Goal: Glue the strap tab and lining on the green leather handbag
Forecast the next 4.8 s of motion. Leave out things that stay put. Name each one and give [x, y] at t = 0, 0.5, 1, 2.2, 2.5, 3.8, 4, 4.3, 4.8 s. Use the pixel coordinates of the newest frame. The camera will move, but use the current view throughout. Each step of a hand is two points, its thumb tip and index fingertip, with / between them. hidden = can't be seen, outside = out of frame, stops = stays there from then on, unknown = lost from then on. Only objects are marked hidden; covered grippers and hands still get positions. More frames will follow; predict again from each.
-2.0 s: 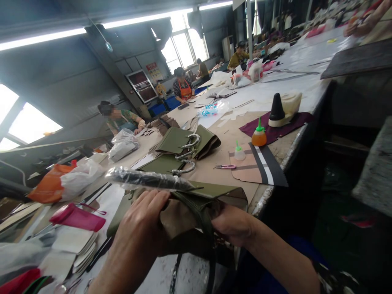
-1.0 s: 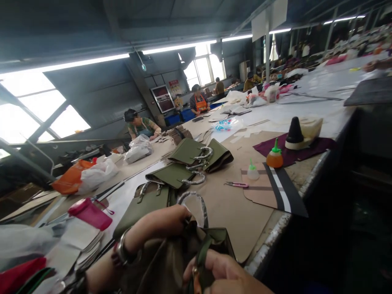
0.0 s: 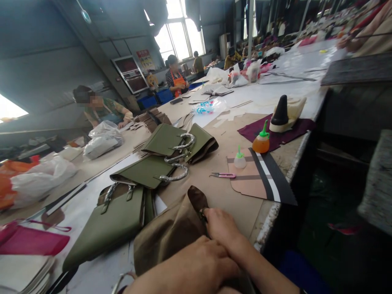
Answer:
green leather handbag with brown lining pulled out: [175, 237] [193, 270] [196, 268] [204, 271] [202, 269] [196, 268] [194, 260] [192, 255] [195, 253]
left hand: outside/[235, 285] [198, 236]/[197, 237] [201, 233]/[201, 221] [208, 234]/[203, 231] [208, 233]/[203, 231] [219, 245]/[216, 249] [216, 238]/[211, 240] [213, 233]/[210, 235] [209, 222]/[209, 228]
right hand: [207, 221]/[203, 221] [209, 229]/[202, 214] [214, 230]/[206, 212] [241, 238]/[221, 222] [224, 232]/[220, 219] [211, 211]/[216, 216] [211, 211]/[217, 216] [211, 211]/[217, 216] [212, 208]/[214, 205]

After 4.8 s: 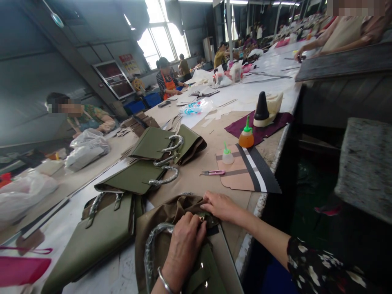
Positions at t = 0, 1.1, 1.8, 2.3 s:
green leather handbag with brown lining pulled out: [187, 253] [185, 269] [187, 261] [182, 248]
left hand: [199, 220]/[199, 226] [190, 225]/[199, 218] [187, 229]/[191, 223] [182, 209]/[180, 209]
right hand: [203, 206]/[204, 203] [168, 230]/[167, 221] [159, 208]/[161, 205] [166, 196]/[172, 196]

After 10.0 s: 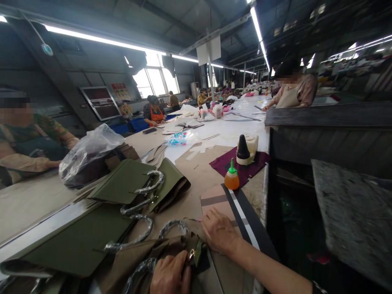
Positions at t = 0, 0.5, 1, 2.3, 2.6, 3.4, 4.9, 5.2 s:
green leather handbag with brown lining pulled out: [159, 265] [159, 260] [160, 254] [195, 259] [194, 274] [194, 282] stops
amber glue bottle with green nozzle: [232, 180] [232, 180] [233, 178] [243, 193] [275, 225] [266, 227] [252, 215] [251, 212]
right hand: [206, 220]/[204, 222] [230, 184]/[237, 179] [228, 182]/[236, 175] [239, 197]/[244, 185] [275, 222]/[258, 210] [268, 240]/[256, 211] [251, 223]/[245, 208] [251, 221]/[245, 207]

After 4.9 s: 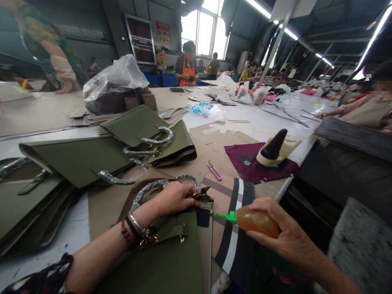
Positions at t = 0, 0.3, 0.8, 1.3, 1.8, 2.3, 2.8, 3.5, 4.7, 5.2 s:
green leather handbag with brown lining pulled out: [162, 245] [163, 245] [164, 246] [161, 252] [162, 251] [161, 250] [159, 253] [156, 260] outside outside
amber glue bottle with green nozzle: [255, 221] [256, 219] [256, 224] [259, 248] [262, 271] [258, 235] [264, 270] outside outside outside
left hand: [196, 203]/[191, 200] [196, 203]/[191, 200] [196, 202]/[191, 200] [197, 203]/[193, 201] [197, 202]/[192, 200] [197, 203]/[192, 201] [197, 203]/[192, 201] [186, 207]/[191, 204] [131, 232]/[139, 217] [121, 243]/[133, 234]
right hand: [250, 229]/[250, 210] [252, 227]/[252, 210] [251, 233]/[250, 215] [256, 259]/[251, 235] [262, 290]/[252, 254] [255, 245]/[253, 223] [262, 285]/[255, 252] outside/[268, 279] outside/[263, 276] outside

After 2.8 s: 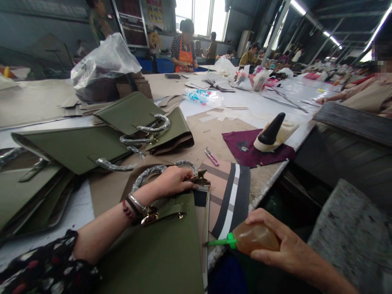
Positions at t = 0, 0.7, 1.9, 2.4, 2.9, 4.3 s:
green leather handbag with brown lining pulled out: [159, 229] [157, 234] [44, 279] outside outside outside
amber glue bottle with green nozzle: [254, 238] [268, 271] [262, 282] outside [224, 290] hidden
left hand: [194, 185]/[189, 184] [183, 189]/[189, 187] [127, 202]/[134, 190] [119, 215]/[131, 208] [117, 223]/[129, 213] [30, 129]/[74, 133]
right hand: [252, 250]/[247, 224] [272, 282]/[258, 246] [270, 290]/[253, 242] outside/[236, 262] outside/[219, 262] unknown

